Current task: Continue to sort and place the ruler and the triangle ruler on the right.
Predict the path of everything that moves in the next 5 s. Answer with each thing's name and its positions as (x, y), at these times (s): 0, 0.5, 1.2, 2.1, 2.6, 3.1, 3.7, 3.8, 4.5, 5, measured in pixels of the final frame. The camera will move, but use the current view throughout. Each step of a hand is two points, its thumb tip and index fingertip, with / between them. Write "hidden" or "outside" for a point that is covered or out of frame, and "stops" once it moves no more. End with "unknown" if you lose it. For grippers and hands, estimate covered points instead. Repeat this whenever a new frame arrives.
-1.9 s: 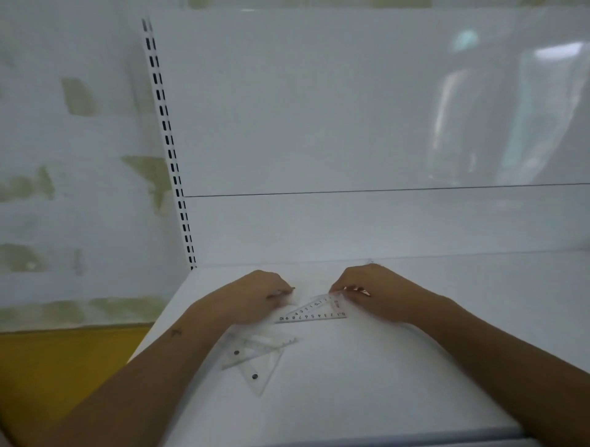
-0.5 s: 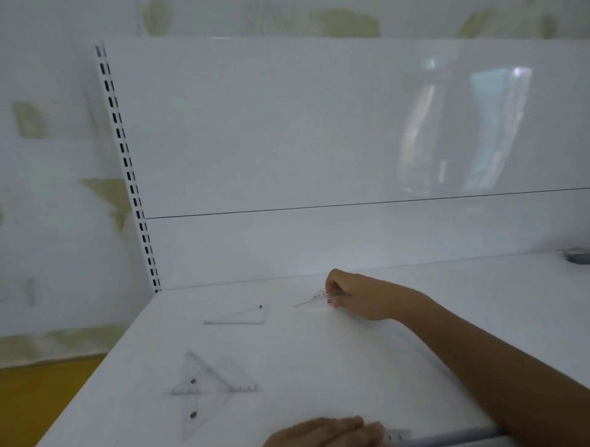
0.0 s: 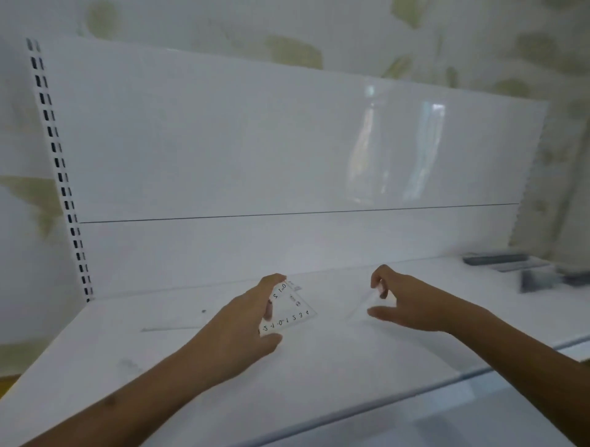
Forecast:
clear long triangle ruler with bold numbers: (287, 310) (474, 298) (562, 274) hidden hidden hidden hidden hidden hidden hidden
clear long numbered triangle ruler: (371, 308) outside outside (538, 271) (536, 275) hidden hidden hidden hidden hidden
clear long triangle ruler with black dot: (186, 322) (186, 322) (186, 322) (186, 322) (186, 322) (186, 322) (186, 322) (186, 322) (182, 324) (216, 357)
clear long triangle ruler with black dot: (132, 371) (132, 371) (132, 371) (132, 371) (132, 371) (132, 371) (132, 371) (132, 371) (168, 374) (126, 370)
left hand: (281, 329)/(290, 276) (483, 309)/(471, 281) (572, 280)/(554, 278) (546, 282)/(489, 262) (535, 288)/(479, 278) (494, 335)/(434, 316) outside/(210, 422) (208, 428)/(175, 382) (138, 348)/(164, 337) (97, 367)/(139, 355)
right hand: (368, 311)/(374, 290) outside/(579, 305) outside (551, 277)/(524, 263) (558, 281)/(519, 270) (537, 302)/(492, 284) (329, 354)/(298, 327) (292, 346)/(266, 319) (195, 321)/(199, 318) (212, 400)/(224, 338)

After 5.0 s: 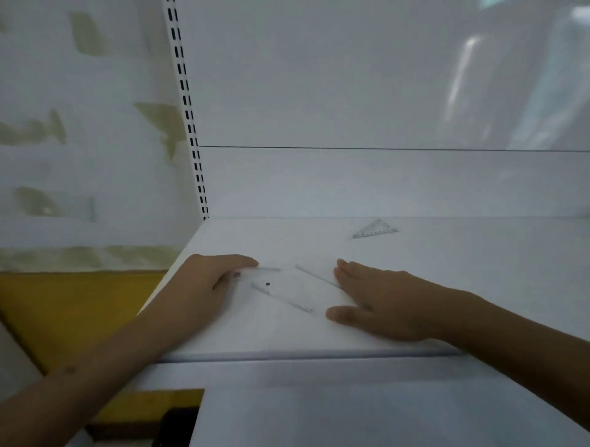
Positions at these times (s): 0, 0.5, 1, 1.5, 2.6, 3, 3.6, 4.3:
clear long triangle ruler with black dot: (327, 277) (468, 305) outside outside outside outside hidden hidden
clear long triangle ruler with black dot: (247, 275) (302, 255) (529, 272) outside hidden hidden hidden hidden
left hand: (227, 268)/(260, 263) (296, 248)/(306, 238) (525, 284)/(531, 254) outside unknown
right hand: (330, 312)/(331, 263) (511, 301)/(481, 303) outside outside outside outside outside (538, 306)/(484, 276)

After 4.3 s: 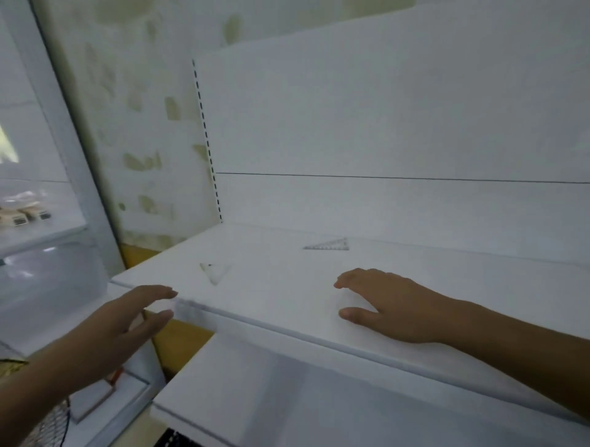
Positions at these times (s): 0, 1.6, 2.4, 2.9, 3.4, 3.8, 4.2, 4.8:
clear isosceles triangle ruler with black dot: (215, 272) hidden (447, 324) outside outside outside outside outside
clear long triangle ruler with bold numbers: (333, 245) (316, 326) outside outside outside outside outside outside
left hand: (167, 317)/(186, 286) (192, 302)/(221, 300) (437, 333)/(472, 309) outside outside outside outside outside
right hand: (339, 308)/(330, 282) (307, 370)/(298, 325) outside unknown

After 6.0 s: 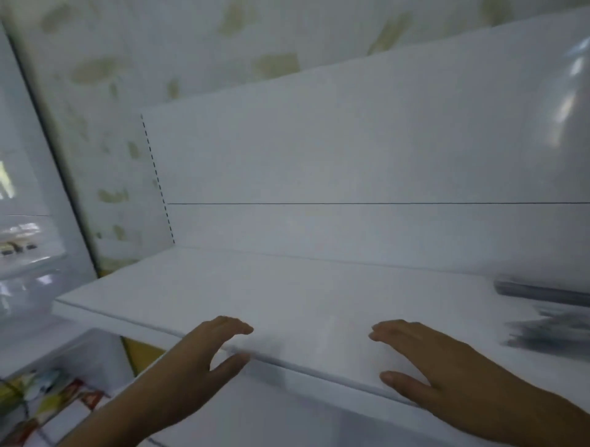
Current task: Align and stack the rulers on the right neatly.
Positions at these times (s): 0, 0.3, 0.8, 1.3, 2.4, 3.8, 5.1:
stack of long triangle rulers: (551, 334) (551, 334) (551, 334) (551, 334) (566, 338) (576, 339) hidden
left hand: (245, 359)/(256, 329) (195, 394)/(222, 353) (448, 384)/(456, 334) outside/(539, 292) (557, 356)/(529, 334) (524, 353)/(499, 326) outside
right hand: (386, 377)/(358, 330) (381, 402)/(375, 364) outside outside (587, 364)/outside outside outside

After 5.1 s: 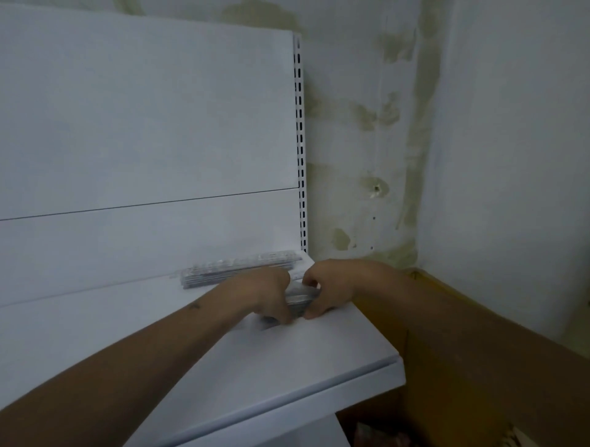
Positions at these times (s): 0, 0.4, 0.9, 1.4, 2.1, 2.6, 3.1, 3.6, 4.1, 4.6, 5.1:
clear straight ruler: (219, 292) (219, 292) (219, 292) (219, 292) (263, 293) (284, 286) (296, 272) (254, 251) (250, 258) hidden hidden
stack of clear straight rulers: (238, 270) (238, 270) (238, 270) (238, 270) (238, 270) (238, 270) (238, 270) (238, 270) (250, 268) (247, 265) (247, 285)
left hand: (293, 318)/(276, 301) (273, 310)/(271, 302) (281, 317)/(265, 307) (252, 271)/(246, 277) (253, 268)/(256, 273) (251, 290)/(252, 297) (242, 246)/(251, 248) (235, 264)/(230, 246) (226, 267)/(224, 264) (219, 263)/(213, 259) (217, 272)/(232, 263)
right hand: (303, 315)/(309, 295) (310, 307)/(317, 294) (319, 305)/(329, 293) (309, 267)/(303, 258) (305, 274)/(308, 273) (316, 286)/(307, 280) (345, 254)/(343, 259) (284, 240)/(284, 244) (271, 255)/(275, 253) (271, 249)/(281, 252) (267, 263)/(272, 262)

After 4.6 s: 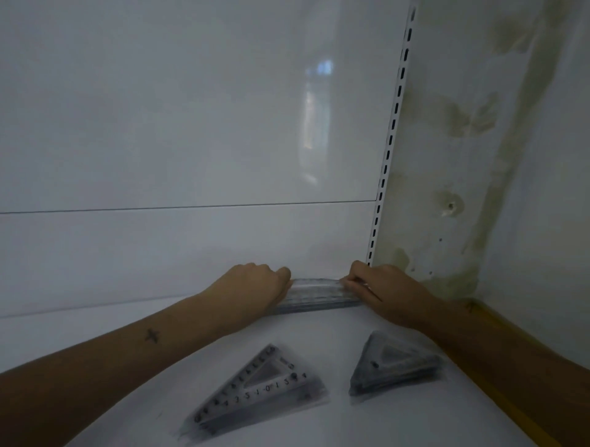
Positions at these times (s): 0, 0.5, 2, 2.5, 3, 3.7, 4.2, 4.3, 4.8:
stack of clear straight rulers: (312, 296) (308, 323) (299, 306) (293, 301) (284, 301) (303, 304) (324, 300) (327, 301) (334, 306)
left hand: (277, 290)/(271, 285) (273, 301)/(289, 289) (286, 302)/(277, 299) (289, 297)/(289, 281) (299, 292)/(306, 268) (302, 317)/(294, 294) (302, 294)/(292, 282) (303, 288)/(294, 279) (311, 332)/(294, 302)
right hand: (345, 280)/(355, 284) (338, 298)/(342, 295) (320, 305)/(321, 293) (319, 298)/(321, 287) (321, 293)/(310, 273) (324, 312)/(312, 288) (325, 292)/(325, 283) (325, 288)/(324, 278) (325, 323)/(324, 297)

